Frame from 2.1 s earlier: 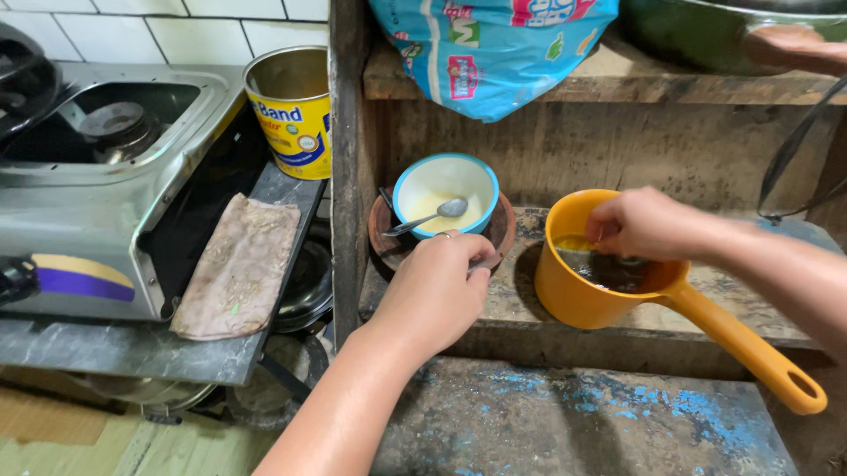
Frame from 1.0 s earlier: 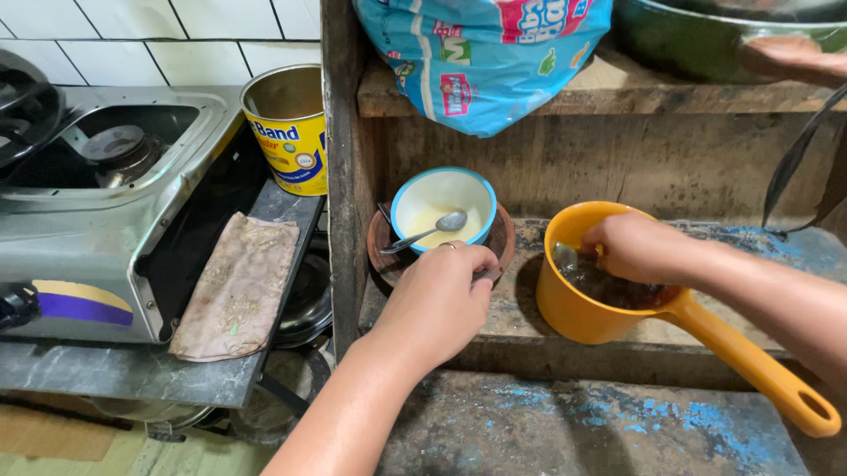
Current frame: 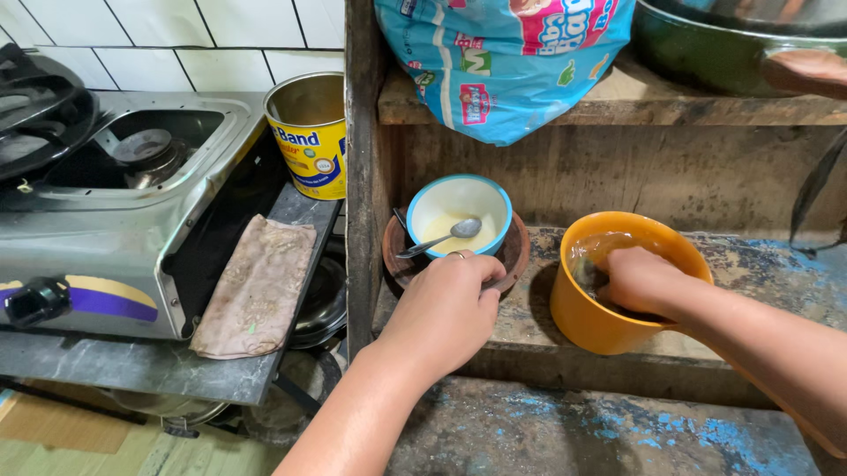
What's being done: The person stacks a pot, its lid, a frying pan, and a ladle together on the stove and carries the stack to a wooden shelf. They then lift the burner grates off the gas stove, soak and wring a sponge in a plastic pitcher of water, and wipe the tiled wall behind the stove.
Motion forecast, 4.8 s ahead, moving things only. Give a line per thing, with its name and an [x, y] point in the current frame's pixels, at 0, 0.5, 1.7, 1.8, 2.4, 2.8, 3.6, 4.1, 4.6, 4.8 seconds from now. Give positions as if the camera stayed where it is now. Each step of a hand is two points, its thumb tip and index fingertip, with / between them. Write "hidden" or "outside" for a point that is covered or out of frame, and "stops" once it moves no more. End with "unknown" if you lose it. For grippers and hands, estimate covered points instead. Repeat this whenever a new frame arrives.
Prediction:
dark gray-green scouring sponge cloth: [598, 284] [617, 275] [592, 275] [588, 272] [608, 276] [592, 276] [590, 268] [623, 252] [650, 251] [652, 248]
left hand: [495, 292]/[500, 280] [500, 287]/[503, 275] [498, 293]/[503, 277] [496, 292]/[503, 277] [516, 285]/[521, 272] [504, 292]/[511, 278] [504, 293]/[508, 277] [524, 291]/[527, 275] [636, 267]/[637, 205] [627, 225]/[613, 205]
right hand: [603, 297]/[604, 281] [621, 264]/[617, 246] [608, 280]/[596, 267] [606, 277]/[588, 268] [622, 276]/[617, 266] [590, 300]/[609, 294] [596, 287]/[596, 264] [632, 236]/[642, 222] [656, 230]/[671, 215] [660, 273]/[650, 212]

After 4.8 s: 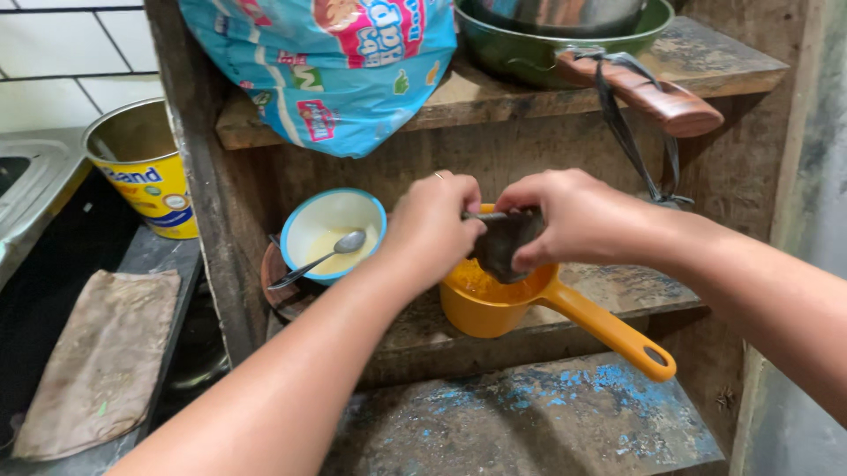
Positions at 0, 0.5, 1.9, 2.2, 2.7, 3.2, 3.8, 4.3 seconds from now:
dark gray-green scouring sponge cloth: [506, 243] [503, 216] [502, 205] [503, 209] [505, 200] [506, 193] [503, 204] [516, 205]
left hand: [483, 227]/[468, 211] [487, 210]/[470, 195] [487, 225]/[483, 207] [487, 228]/[484, 214] [482, 212]/[483, 203] [492, 212]/[489, 182] [487, 206]/[485, 213] [491, 211]/[491, 209]
right hand: [515, 265]/[500, 213] [518, 249]/[513, 235] [496, 226]/[498, 211] [505, 221]/[500, 218] [489, 219]/[489, 207] [507, 209]/[490, 211] [483, 211]/[494, 215] [496, 219]/[504, 213]

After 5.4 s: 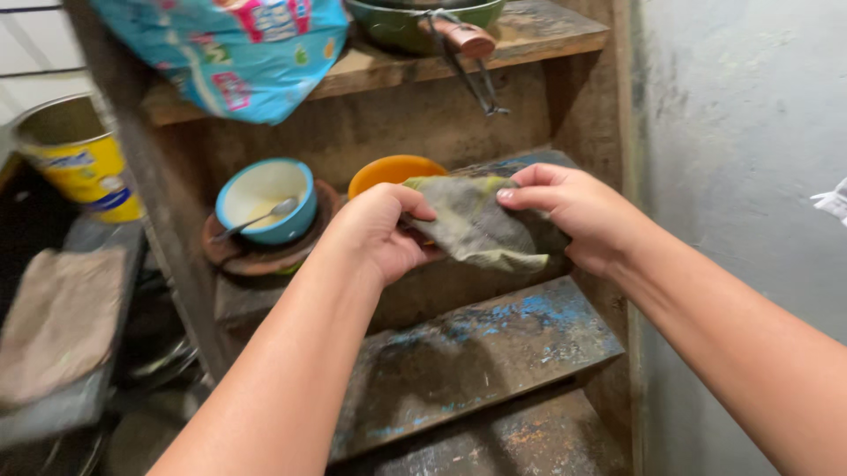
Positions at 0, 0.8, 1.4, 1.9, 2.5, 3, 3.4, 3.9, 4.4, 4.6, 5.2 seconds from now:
dark gray-green scouring sponge cloth: [482, 222] [412, 443] outside hidden outside outside outside outside outside outside outside
left hand: [432, 206]/[444, 188] outside outside unknown
right hand: [501, 196]/[502, 192] [394, 312]/[393, 299] outside unknown

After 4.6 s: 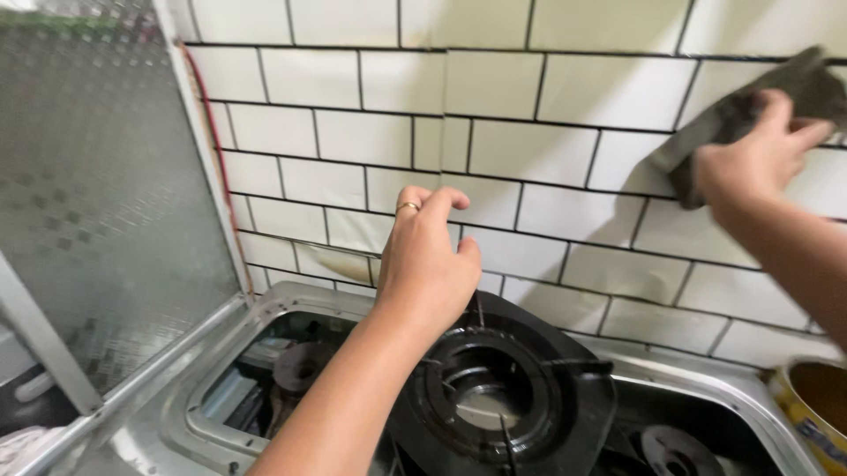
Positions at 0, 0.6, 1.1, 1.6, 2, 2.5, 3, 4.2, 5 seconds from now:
dark gray-green scouring sponge cloth: [741, 122] [634, 25] outside outside outside outside outside outside outside
left hand: [465, 239]/[459, 204] [444, 220]/[440, 192] [508, 187]/[508, 159] [510, 179]/[510, 150] [529, 176]/[526, 149] [595, 185]/[566, 162] [591, 188]/[559, 167] [85, 118]/[82, 73] [110, 145]/[87, 77]
right hand: [697, 153]/[750, 98] [631, 112]/[603, 48] outside outside outside outside outside [447, 20]/outside outside

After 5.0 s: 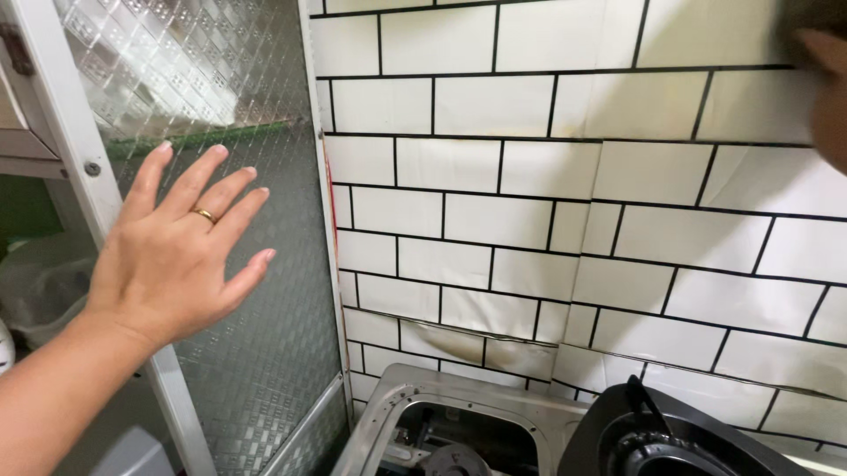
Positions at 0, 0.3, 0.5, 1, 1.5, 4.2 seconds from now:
dark gray-green scouring sponge cloth: [810, 29] [844, 51] [655, 45] [720, 68] [653, 24] hidden
left hand: [269, 249]/[257, 187] [276, 255]/[260, 187] [276, 256]/[262, 185] [276, 256]/[261, 184] [283, 263]/[267, 190] [270, 259]/[246, 201]
right hand: [797, 88]/[750, 56] [798, 107]/[763, 70] [659, 117]/[614, 90] [753, 128]/[704, 109] [633, 81]/[611, 57] unknown

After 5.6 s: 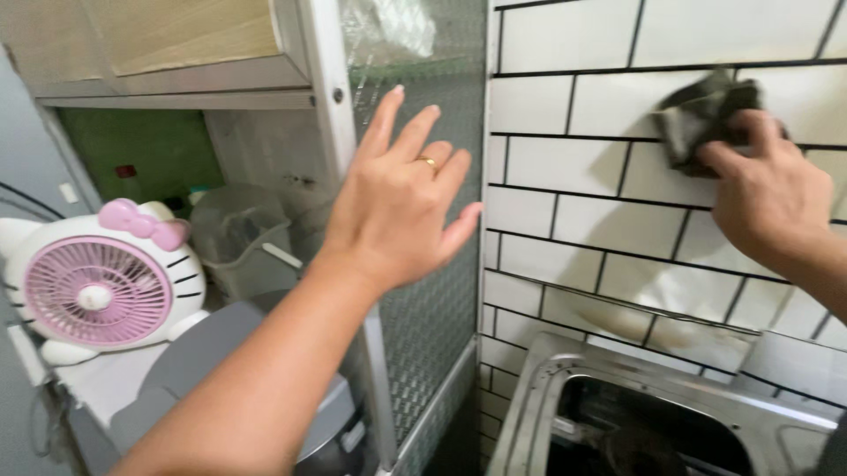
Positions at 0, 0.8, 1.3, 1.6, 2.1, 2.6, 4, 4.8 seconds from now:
dark gray-green scouring sponge cloth: [712, 122] [554, 112] [551, 273] [628, 160] [664, 220] [813, 155] [784, 249] hidden
left hand: [475, 211]/[450, 173] [481, 219]/[454, 177] [476, 210]/[446, 173] [476, 209]/[452, 168] [472, 208]/[457, 165] [538, 272]/[526, 231] [658, 379]/[640, 322] outside
right hand: [734, 181]/[705, 167] [575, 159]/[544, 150] [578, 287]/[569, 289] [699, 193]/[654, 189] [739, 252]/[680, 242] outside/[839, 171] outside/[796, 263] unknown

